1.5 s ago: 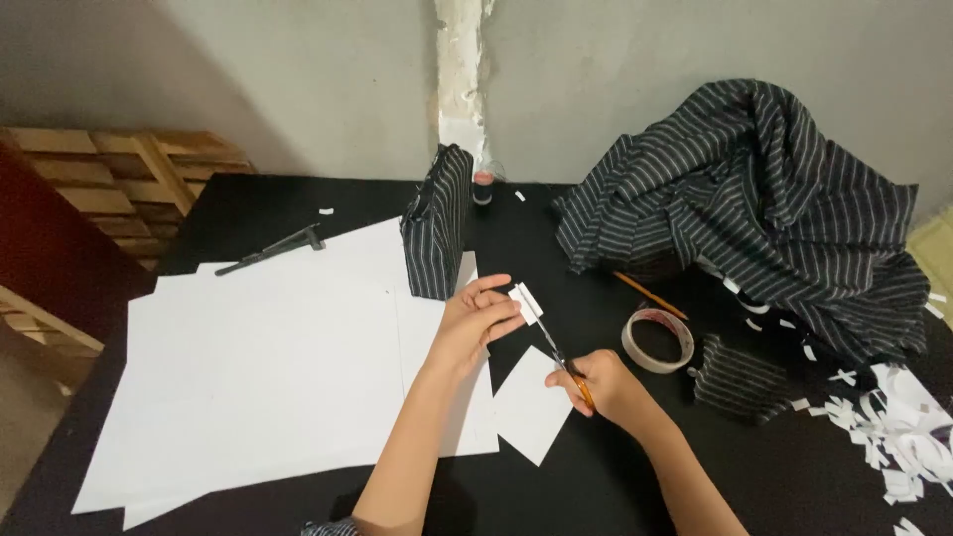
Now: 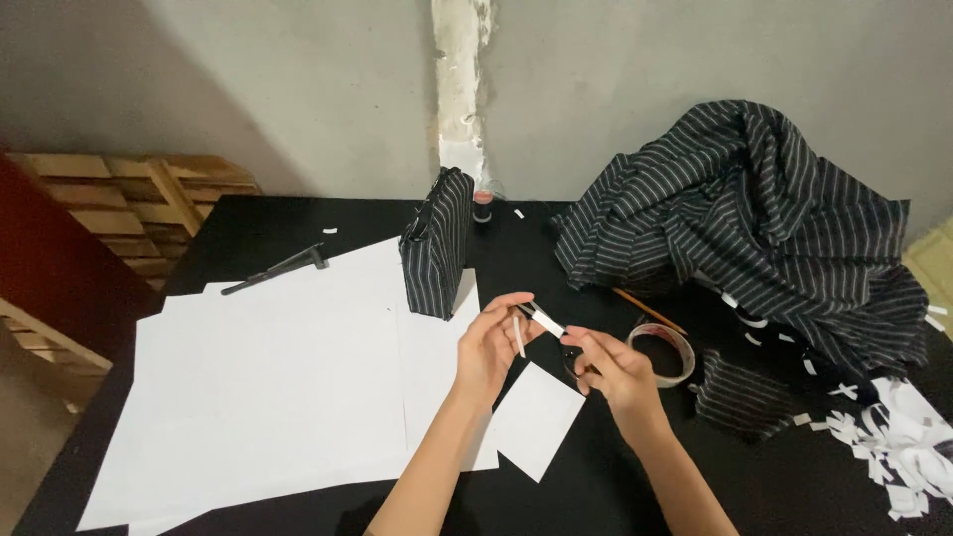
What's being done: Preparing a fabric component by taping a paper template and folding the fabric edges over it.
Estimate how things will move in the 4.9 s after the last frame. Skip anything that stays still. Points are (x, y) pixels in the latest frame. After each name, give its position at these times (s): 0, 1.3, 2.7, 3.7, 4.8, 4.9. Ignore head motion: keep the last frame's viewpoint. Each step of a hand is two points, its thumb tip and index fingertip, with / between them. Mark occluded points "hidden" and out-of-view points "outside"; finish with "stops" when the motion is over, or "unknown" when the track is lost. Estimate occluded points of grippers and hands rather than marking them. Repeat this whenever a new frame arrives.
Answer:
small white paper template: (535, 420) (541, 424) (556, 374) (567, 377) stops
white tape strip: (546, 320) (609, 310) (585, 329) (574, 333) stops
white tape strip: (518, 335) (651, 296) (651, 275) (640, 288) stops
left hand: (504, 308)/(529, 297) (560, 415)/(533, 364) (560, 345)/(554, 327) (566, 351)/(569, 331) stops
right hand: (583, 340)/(566, 330) (616, 330)/(646, 307) (604, 336)/(652, 288) (591, 341)/(639, 300) stops

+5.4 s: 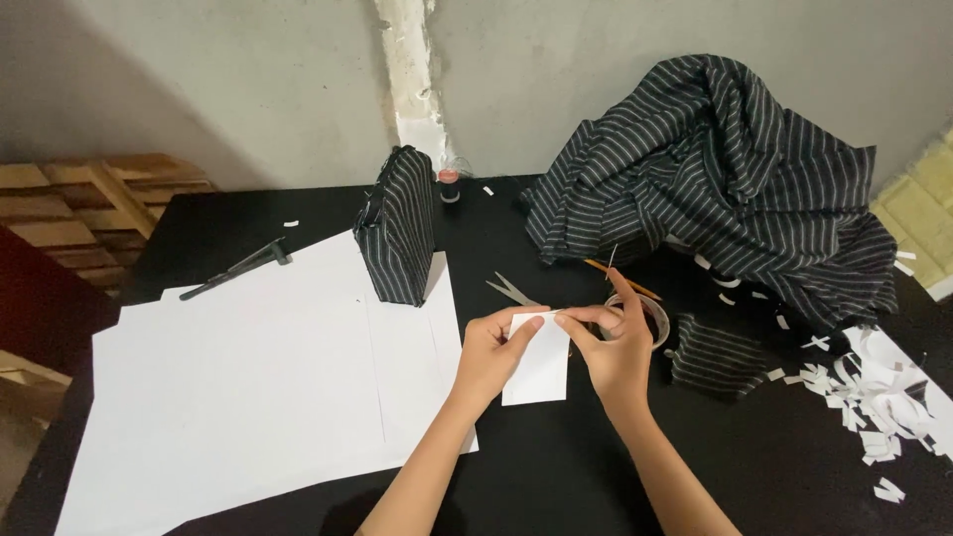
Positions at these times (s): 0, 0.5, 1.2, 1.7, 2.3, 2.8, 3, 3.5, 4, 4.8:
small white paper template: (536, 359) (542, 364) (536, 356) (538, 364) (465, 277) (527, 317) (516, 366) (501, 363) (508, 355) (534, 358)
white tape strip: (612, 258) (619, 255) (612, 252) (592, 253) (624, 250) (614, 256) (575, 251) (567, 278) (550, 302) (537, 316)
left hand: (535, 321)/(542, 310) (542, 327)/(549, 314) (535, 314)/(542, 308) (551, 331)/(549, 324) (452, 277)/(441, 265) (505, 322)/(505, 297) (498, 326)/(518, 351) (505, 336)/(505, 325) (502, 327)/(505, 316) (511, 329)/(536, 312)
right hand: (561, 320)/(609, 275) (561, 318)/(620, 268) (559, 316)/(615, 267) (551, 324)/(596, 273) (575, 306)/(621, 265) (576, 311)/(618, 269) (550, 331)/(564, 292) (565, 312)/(579, 289) (567, 310)/(566, 296) (550, 322)/(566, 309)

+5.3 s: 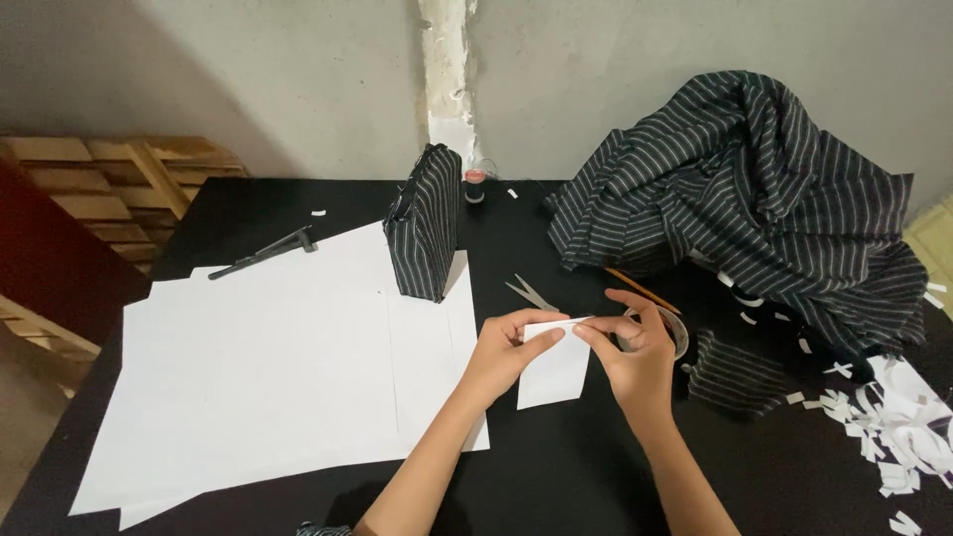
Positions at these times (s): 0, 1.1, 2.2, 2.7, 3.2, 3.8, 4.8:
small white paper template: (552, 365) (552, 361) (557, 366) (557, 365) (487, 311) (523, 317) (499, 285)
left hand: (561, 334)/(566, 314) (563, 328)/(570, 312) (575, 330)/(572, 316) (556, 314)/(563, 309) (445, 280)/(452, 277) (459, 273)/(491, 286) (463, 274)/(467, 271)
right hand: (576, 326)/(600, 302) (579, 325)/(617, 295) (569, 327)/(582, 312) (576, 319)/(581, 327) (693, 296)/(640, 333) (562, 325)/(553, 337) (615, 300)/(601, 308)

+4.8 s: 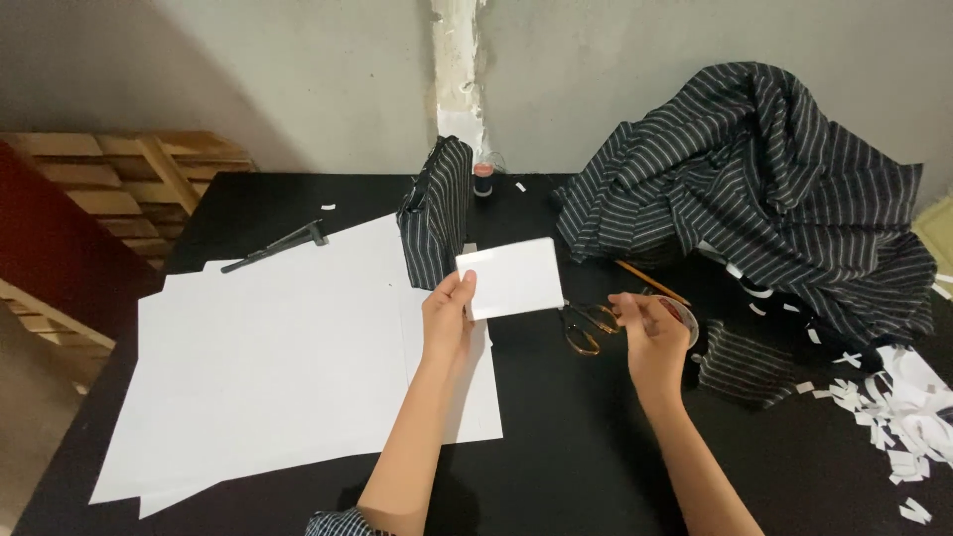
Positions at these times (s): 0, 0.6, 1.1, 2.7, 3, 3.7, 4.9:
small white paper template: (511, 278) (522, 305) (550, 348) (555, 346) (546, 362) (536, 352) (542, 352)
left hand: (475, 267)/(479, 265) (498, 292)/(494, 286) (347, 270)/(364, 249) (292, 327)/(280, 312) (516, 320)/(504, 291) (520, 329)/(531, 320) (523, 338)/(529, 331)
right hand: (627, 292)/(613, 301) (591, 315)/(585, 298) (545, 309)/(549, 309) (551, 307)/(557, 303) (555, 312)/(548, 305) (530, 321)/(535, 322) (528, 330)/(528, 329)

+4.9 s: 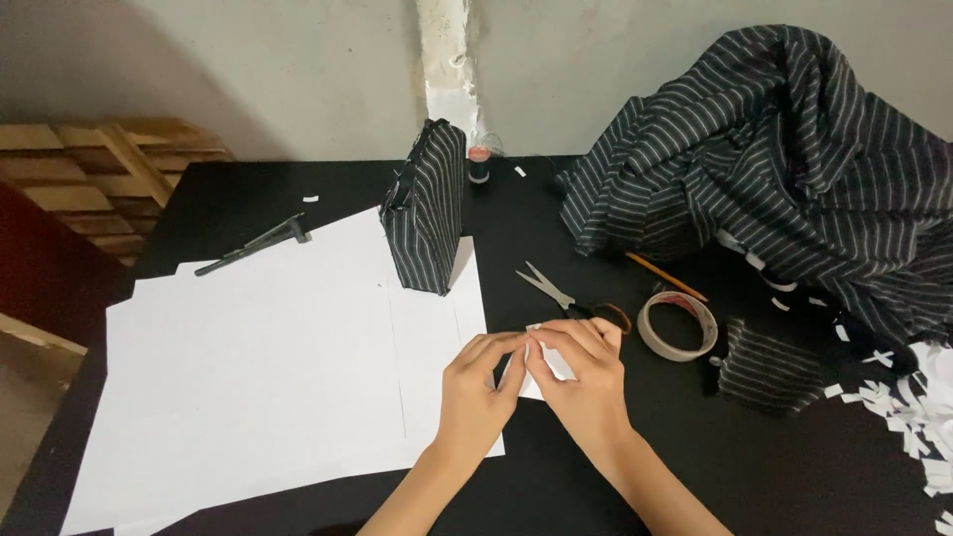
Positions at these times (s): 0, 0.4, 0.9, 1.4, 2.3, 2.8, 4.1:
small white paper template: (546, 365) (547, 368) (537, 381) (531, 391) (508, 350) (524, 323) (514, 358)
left hand: (525, 349)/(531, 340) (527, 347)/(537, 335) (517, 342)/(529, 336) (526, 344)/(526, 335) (480, 320)/(482, 310) (515, 338)/(511, 321) (515, 358)/(521, 350)
right hand: (530, 339)/(530, 338) (537, 336)/(534, 335) (529, 333)/(531, 328) (527, 333)/(523, 337) (537, 332)/(531, 326) (564, 310)/(555, 311) (519, 345)/(519, 343)

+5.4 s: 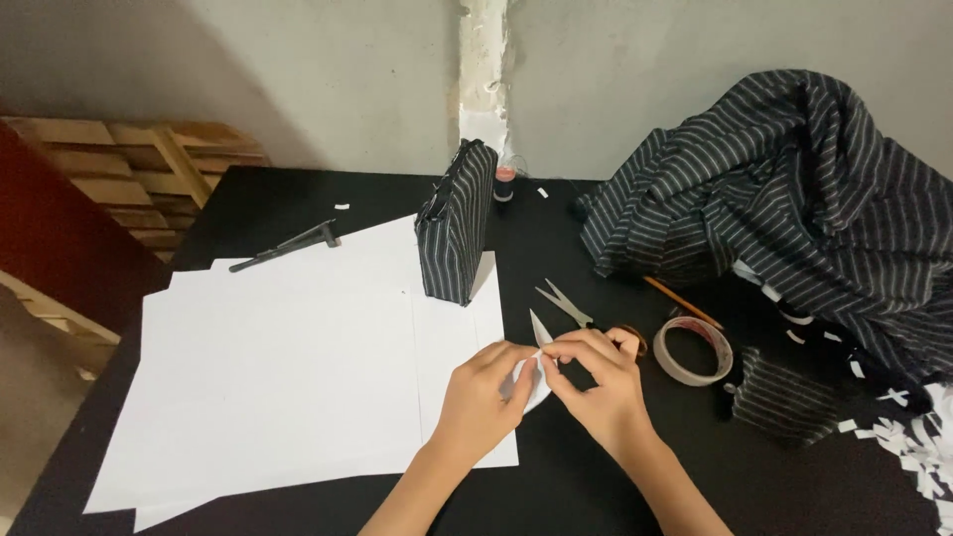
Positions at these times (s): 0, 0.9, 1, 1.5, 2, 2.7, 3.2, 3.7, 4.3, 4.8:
small white paper template: (535, 371) (537, 376) (541, 371) (543, 364) (547, 372) (541, 373) (545, 372) (541, 358) (540, 364) (555, 377)
left hand: (533, 363)/(541, 355) (536, 365)/(544, 359) (532, 363)/(540, 354) (532, 366)/(543, 363) (533, 362)/(542, 355) (533, 367)/(545, 362) (533, 360)/(539, 360) (504, 340)/(509, 339) (507, 339)/(516, 331) (516, 349)/(523, 346)
right hand: (545, 355)/(546, 357) (553, 358)/(553, 364) (553, 357)/(550, 359) (551, 360)/(556, 368) (550, 355)/(549, 357) (551, 359)/(546, 356) (560, 350)/(559, 357) (695, 291)/(695, 290) (574, 336)/(564, 317) (562, 343)/(559, 340)

